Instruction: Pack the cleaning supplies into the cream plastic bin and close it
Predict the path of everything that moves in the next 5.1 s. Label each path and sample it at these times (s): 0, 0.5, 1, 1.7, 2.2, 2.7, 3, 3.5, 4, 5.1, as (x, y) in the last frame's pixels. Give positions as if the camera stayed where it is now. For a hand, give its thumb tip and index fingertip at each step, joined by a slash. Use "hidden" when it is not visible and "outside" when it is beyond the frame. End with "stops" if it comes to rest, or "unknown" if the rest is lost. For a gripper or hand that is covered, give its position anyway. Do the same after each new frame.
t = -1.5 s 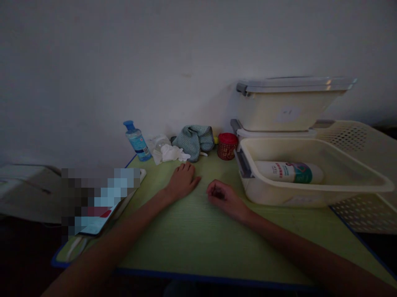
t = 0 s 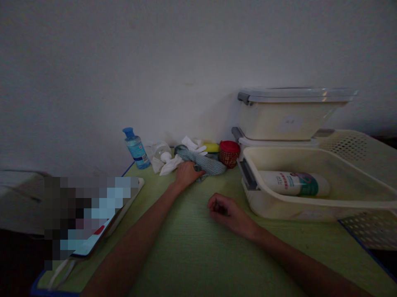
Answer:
teal cleaning cloth: (202, 162) (191, 144) (161, 113) (201, 149) stops
pink cloth with gray trim: hidden (192, 158) (186, 130) hidden hidden hidden hidden hidden hidden hidden
white fabric glove: (194, 146) (177, 167) (182, 188) (182, 188) (182, 188) (182, 188) (182, 188) (182, 188) (183, 189) (172, 154)
translucent white rubber glove: (166, 166) (166, 166) (166, 166) (166, 166) (166, 166) (166, 166) (161, 151) (197, 170) (211, 195) (208, 198)
left hand: (204, 170)/(196, 171) (176, 140)/(182, 140) (155, 109)/(151, 105) (180, 162)/(181, 151) (171, 166)/(166, 152) (159, 170)/(164, 167) (159, 153)/(162, 152) (183, 147)/(173, 143) (179, 189)/(186, 178) (158, 150)/(163, 143)
right hand: (212, 214)/(211, 211) (212, 215)/(210, 212) (212, 215)/(211, 213) (212, 215)/(210, 213) (212, 216)/(210, 214) (211, 216)/(209, 214) (211, 216)/(210, 216) (210, 209)/(213, 178) (213, 204)/(218, 217) (213, 204)/(218, 212)

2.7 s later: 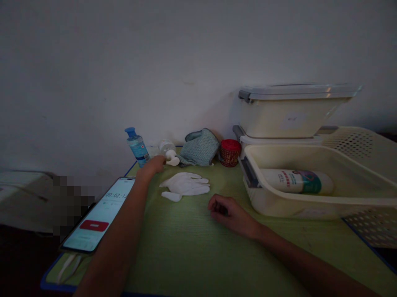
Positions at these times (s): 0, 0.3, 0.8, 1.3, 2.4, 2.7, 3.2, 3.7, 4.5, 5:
teal cleaning cloth: (200, 147) (200, 147) (200, 147) (200, 147) (200, 147) (205, 146) (190, 141) (181, 145) (195, 161) (195, 161)
pink cloth with gray trim: hidden hidden hidden hidden hidden hidden (206, 141) (200, 143) (186, 128) (187, 142)
white fabric glove: (184, 185) (184, 185) (184, 185) (185, 188) (173, 153) (166, 152) stops
translucent white rubber glove: (154, 152) (162, 150) (198, 170) (213, 194) (210, 196) (209, 196) (209, 197) (209, 198) (212, 194) (212, 198)
left hand: (161, 169)/(166, 166) (161, 152)/(163, 152) (184, 145)/(173, 142) (180, 187)/(187, 177) (160, 149)/(164, 143) (197, 163)/(199, 161) (186, 145)/(180, 129) (170, 148)/(171, 134) (183, 121)/(183, 121) (206, 146)/(204, 145)
right hand: (212, 214)/(211, 212) (212, 214)/(211, 214) (212, 207)/(214, 176) (214, 202)/(220, 215) (214, 202)/(219, 210) (215, 203)/(218, 211) (214, 205)/(217, 213) (224, 211)/(213, 192) (219, 214)/(212, 188) (219, 220)/(213, 190)

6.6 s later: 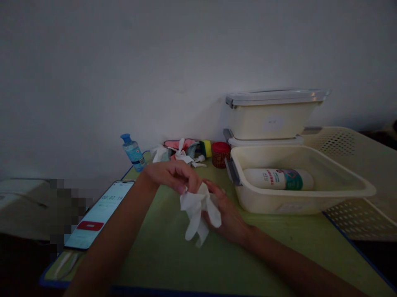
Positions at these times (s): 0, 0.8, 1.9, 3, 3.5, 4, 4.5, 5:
translucent white rubber glove: (202, 233) (205, 233) (207, 217) (206, 208) (197, 215) (200, 217) (189, 182) (178, 175)
translucent white rubber glove: (200, 206) (193, 212) (153, 192) stops
left hand: (185, 195)/(183, 197) (183, 172)/(188, 176) (182, 192)/(189, 189) (191, 201)/(199, 197) (194, 194)/(191, 202) (193, 193)/(197, 188) (177, 159)/(177, 158) (162, 121)/(163, 128)
right hand: (203, 214)/(201, 184) (206, 223)/(193, 195) (201, 231)/(203, 221) (210, 206)/(211, 211) (204, 213)/(202, 191) (204, 198)/(203, 200) (204, 157)/(206, 159) (201, 122)/(207, 125)

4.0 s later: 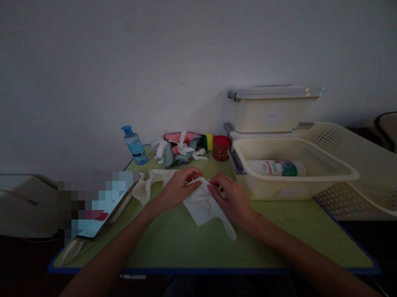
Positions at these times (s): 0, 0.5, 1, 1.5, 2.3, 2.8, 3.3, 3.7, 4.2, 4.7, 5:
translucent white rubber glove: (205, 204) (189, 173) (180, 164) (199, 128) (201, 199) (200, 190) (201, 187) (200, 188) (202, 225) stops
translucent white rubber glove: (155, 181) (155, 181) (155, 181) (155, 181) (155, 181) (155, 181) (155, 181) (155, 181) (164, 166) (198, 185) (200, 191)
left hand: (200, 181)/(202, 177) (190, 147)/(188, 146) (179, 108)/(178, 115) (188, 93)/(186, 92) (185, 242)/(192, 245) (223, 237)/(232, 226) (226, 253)/(236, 223) (219, 239)/(223, 221) (158, 163)/(159, 166) (183, 167)/(190, 173) (190, 176)/(189, 170)
right hand: (210, 185)/(210, 188) (217, 144)/(218, 146) (218, 109)/(224, 111) (214, 88)/(219, 89) (225, 251)/(224, 251) (220, 190)/(206, 182) (215, 192)/(207, 183) (214, 193)/(207, 184) (214, 193)/(208, 183) (215, 196)/(208, 192) (217, 197)/(211, 190)

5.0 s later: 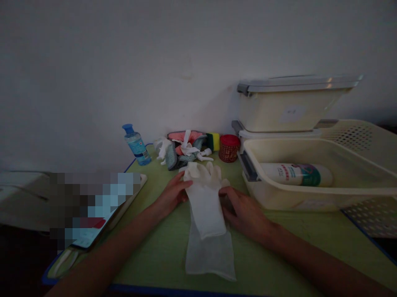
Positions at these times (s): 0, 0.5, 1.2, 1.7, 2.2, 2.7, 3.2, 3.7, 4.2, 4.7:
translucent white rubber glove: (205, 199) (205, 201) (203, 199) (205, 185) (199, 190) (191, 150) (198, 168) (210, 177) (209, 210) (209, 212)
left hand: (194, 180)/(193, 173) (192, 182)/(187, 175) (179, 173)/(177, 173) (209, 217)/(208, 200) (191, 180)/(193, 180) (176, 123)/(175, 115) (188, 105)/(183, 100) (187, 193)/(191, 194) (191, 256)/(200, 259) (184, 268)/(194, 273)
right hand: (225, 205)/(218, 197) (213, 242)/(219, 229) (213, 242)/(220, 237) (215, 202)/(217, 210) (218, 193)/(215, 190) (221, 124)/(230, 123) (232, 98)/(255, 93) (247, 206)/(247, 211) (235, 265)/(229, 271) (238, 275)/(229, 281)

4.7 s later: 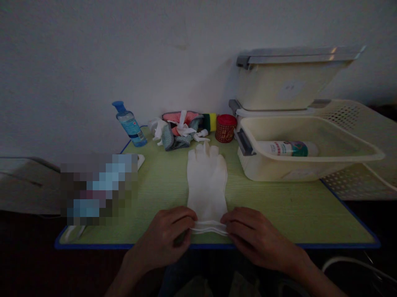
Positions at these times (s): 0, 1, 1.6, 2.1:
left hand: (186, 228)/(195, 231) (191, 229)/(196, 230) (189, 227)/(194, 229) (183, 222)/(186, 227)
right hand: (233, 229)/(225, 234) (229, 225)/(223, 229) (232, 226)/(228, 228) (232, 228)/(226, 226)

